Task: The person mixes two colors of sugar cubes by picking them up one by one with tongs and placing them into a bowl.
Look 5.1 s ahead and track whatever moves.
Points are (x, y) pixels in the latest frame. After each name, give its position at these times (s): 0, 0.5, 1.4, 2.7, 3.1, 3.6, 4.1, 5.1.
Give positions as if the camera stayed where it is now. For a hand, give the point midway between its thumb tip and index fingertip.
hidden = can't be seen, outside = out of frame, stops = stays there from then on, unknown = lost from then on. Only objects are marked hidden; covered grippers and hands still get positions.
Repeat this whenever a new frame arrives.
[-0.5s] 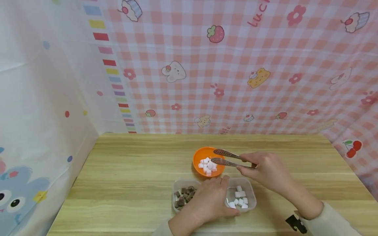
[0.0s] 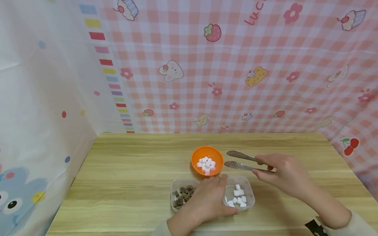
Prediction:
metal tongs: (250, 163) (257, 177) (245, 191) (239, 190) (244, 187) (254, 176) (236, 155) (240, 151)
right hand: (250, 163) (255, 176) (249, 189) (244, 189) (248, 186) (254, 176) (237, 158) (237, 151)

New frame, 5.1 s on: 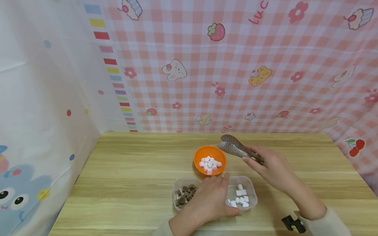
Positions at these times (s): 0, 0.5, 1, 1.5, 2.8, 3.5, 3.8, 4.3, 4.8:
metal tongs: (243, 151) (245, 151) (235, 159) (224, 164) (201, 189) (196, 192) (195, 194) (199, 191) (218, 165)
left hand: (232, 189) (225, 188) (196, 185) (185, 190) stops
right hand: (240, 151) (243, 152) (234, 158) (223, 165) (207, 189) (201, 191) (201, 192) (203, 189) (218, 165)

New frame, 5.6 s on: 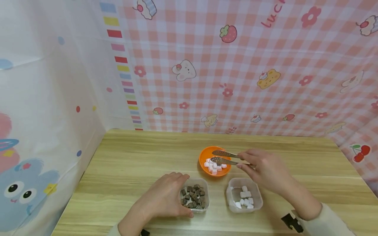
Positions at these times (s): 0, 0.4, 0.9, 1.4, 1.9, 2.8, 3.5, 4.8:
metal tongs: (234, 159) (224, 170) (211, 184) (201, 192) (198, 194) (207, 184) (236, 156) (218, 181)
brown sugar cube: hidden hidden hidden hidden hidden (187, 187) (215, 152) (220, 157)
right hand: (232, 159) (223, 169) (215, 181) (205, 190) (202, 190) (209, 182) (236, 156) (222, 181)

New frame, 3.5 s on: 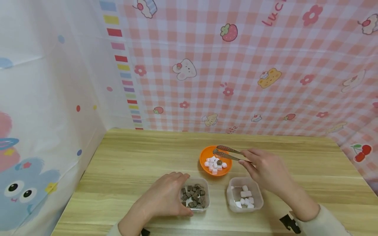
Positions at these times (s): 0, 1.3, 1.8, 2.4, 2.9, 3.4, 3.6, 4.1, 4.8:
metal tongs: (237, 155) (219, 181) (209, 187) (197, 193) (205, 192) (219, 166) (228, 156) (235, 157) (227, 166)
brown sugar cube: (215, 151) (220, 157) stops
brown sugar cube: hidden hidden hidden hidden (194, 195) (198, 167) (206, 156) (207, 167) (207, 167)
right hand: (236, 156) (222, 180) (222, 186) (211, 190) (216, 186) (221, 165) (230, 156) (235, 156) (226, 165)

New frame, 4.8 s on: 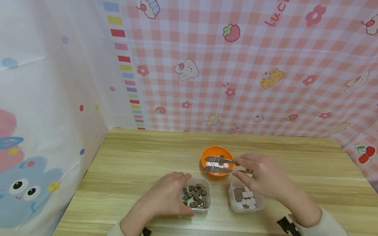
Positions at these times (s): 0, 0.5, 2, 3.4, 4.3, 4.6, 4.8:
metal tongs: (229, 167) (217, 180) (200, 191) (200, 191) (208, 180) (223, 162) (232, 154)
brown sugar cube: hidden hidden hidden hidden (191, 184) (200, 163) (209, 152)
right hand: (228, 165) (218, 179) (208, 187) (209, 185) (213, 178) (222, 163) (233, 155)

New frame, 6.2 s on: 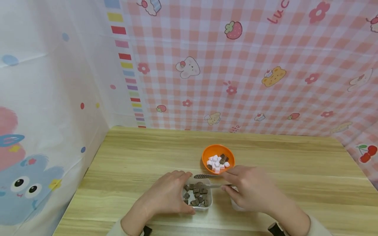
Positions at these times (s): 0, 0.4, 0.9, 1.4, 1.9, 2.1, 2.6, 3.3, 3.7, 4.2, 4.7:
metal tongs: (217, 182) (204, 187) (201, 187) (199, 188) (207, 185) (213, 179) (242, 155) (235, 163) (221, 177) (208, 186) (203, 190)
brown sugar cube: hidden hidden hidden hidden (190, 186) (193, 178) (219, 150) (219, 153) stops
right hand: (220, 181) (209, 185) (206, 186) (207, 184) (212, 185) (215, 178) (241, 157) (235, 163) (221, 175) (212, 185) (207, 187)

